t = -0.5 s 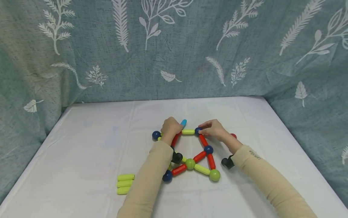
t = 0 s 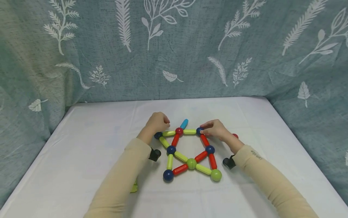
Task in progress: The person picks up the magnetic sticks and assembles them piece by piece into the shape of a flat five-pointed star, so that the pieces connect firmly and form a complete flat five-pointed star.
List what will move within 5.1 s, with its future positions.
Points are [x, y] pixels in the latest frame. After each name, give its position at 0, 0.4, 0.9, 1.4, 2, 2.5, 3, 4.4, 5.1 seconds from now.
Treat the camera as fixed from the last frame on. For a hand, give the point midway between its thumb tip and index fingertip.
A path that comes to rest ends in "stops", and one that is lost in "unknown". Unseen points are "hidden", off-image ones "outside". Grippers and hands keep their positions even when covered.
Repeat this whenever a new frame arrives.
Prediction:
lime green magnetic stick: [129, 176] [129, 176] [129, 176] [129, 176] [129, 176] [129, 176] [129, 176] [128, 175] [162, 131]
left hand: [163, 125] [154, 133] [154, 133] [154, 133] [150, 139] [149, 157] [160, 168] [124, 173] [154, 131]
right hand: [193, 129] [193, 129] [196, 132] [206, 165] [209, 163] [210, 140] [209, 130] stops

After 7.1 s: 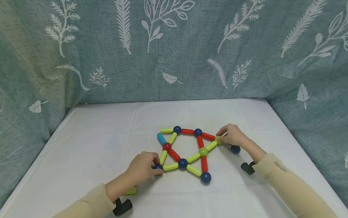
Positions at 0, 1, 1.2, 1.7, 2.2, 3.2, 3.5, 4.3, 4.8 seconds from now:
lime green magnetic stick: [167, 131] [191, 128] stops
red magnetic ball: [233, 140] [233, 140] [233, 140] [233, 140] [233, 139] [206, 119] [190, 117] [186, 121] [186, 122]
left hand: [156, 167] [151, 140] stops
right hand: [209, 137] [209, 174] [209, 177] [214, 156] [222, 134] [197, 118] [183, 116] [180, 118] [192, 130]

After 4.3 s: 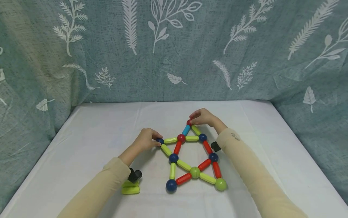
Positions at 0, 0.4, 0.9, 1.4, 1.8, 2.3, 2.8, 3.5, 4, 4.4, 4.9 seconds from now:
lime green magnetic stick: [196, 130] [196, 130] [196, 130] [196, 130] [190, 129] [174, 131] [169, 137] stops
lime green magnetic stick: [131, 184] [131, 184] [131, 184] [131, 184] [131, 184] [131, 184] [131, 184] [130, 184] [130, 184] [131, 183] [170, 128]
red magnetic ball: [190, 122] [190, 123] [190, 123] [190, 124] [183, 123] [164, 129] [158, 139] stops
left hand: [156, 140] [155, 140] [155, 140] [156, 140] [151, 146] [150, 164] [162, 178] [155, 171] [126, 182] [126, 179] [161, 128]
right hand: [184, 119] [196, 131] [211, 176] [211, 180] [215, 172] [215, 149] [214, 136] stops

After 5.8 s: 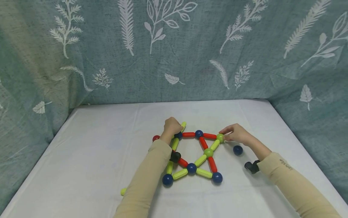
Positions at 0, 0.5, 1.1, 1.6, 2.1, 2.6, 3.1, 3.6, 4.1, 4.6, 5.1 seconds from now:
lime green magnetic stick: [169, 137] [169, 137] [168, 138] [168, 137] [167, 138] [163, 144] [161, 156] [167, 166] stops
lime green magnetic stick: [183, 127] [182, 127] [183, 127] [182, 127] [183, 127] [175, 130] [164, 137] [161, 147] stops
lime green magnetic stick: [124, 192] [124, 192] [124, 192] [124, 192] [124, 192] [124, 192] [124, 192] [124, 192] [124, 192] [130, 192] [132, 185]
red magnetic ball: [156, 139] [156, 139] [157, 139] [157, 139] [157, 139] [153, 148] [154, 167] [165, 179] stops
left hand: [174, 127] [171, 128] [154, 137] [154, 137] [154, 137] [150, 146] [149, 165] [159, 178] [151, 176] [125, 190] [126, 181]
right hand: [214, 135] [213, 135] [213, 135] [212, 154] [208, 174] [212, 168] [213, 149] [211, 137] stops

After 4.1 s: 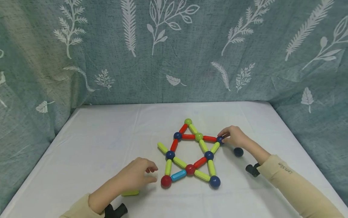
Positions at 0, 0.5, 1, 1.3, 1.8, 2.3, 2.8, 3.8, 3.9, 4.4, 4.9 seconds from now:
magnetic stick-and-ball star frame: [190, 154] [190, 154] [190, 153] [190, 153] [190, 153] [190, 153] [190, 153] [187, 153] [186, 152] [184, 151] [189, 152]
lime green magnetic stick: [168, 167] [168, 167] [168, 167] [168, 167] [168, 167] [169, 167] [168, 167] [164, 164] [161, 161] [157, 147] [167, 138]
lime green magnetic stick: [163, 148] [163, 148] [163, 148] [163, 148] [163, 148] [163, 148] [163, 148] [162, 145] [161, 142] [167, 131] [181, 128]
lime green magnetic stick: [130, 193] [130, 192] [133, 184] [150, 149] [164, 136] [167, 137] [168, 138] [168, 136] [168, 134] [176, 127] [192, 127]
red magnetic ball: [166, 182] [166, 182] [166, 182] [166, 181] [166, 182] [166, 182] [167, 182] [159, 176] [156, 173] [147, 154] [156, 140]
left hand: [151, 176] [125, 190] [127, 181] [143, 149] [156, 135] [159, 136] [158, 135] [156, 173] [152, 170] [143, 151] [151, 137]

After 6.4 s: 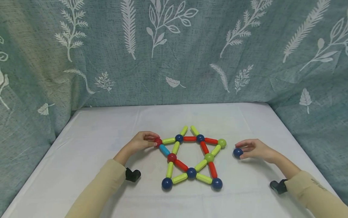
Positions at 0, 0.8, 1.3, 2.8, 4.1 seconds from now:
dark blue magnetic ball: [238, 153] [214, 127] [190, 121] [189, 124] [188, 119]
left hand: [152, 139] [152, 139] [152, 139] [152, 140] [151, 127]
right hand: [228, 149] [206, 126] [183, 120] [215, 140] [217, 127]

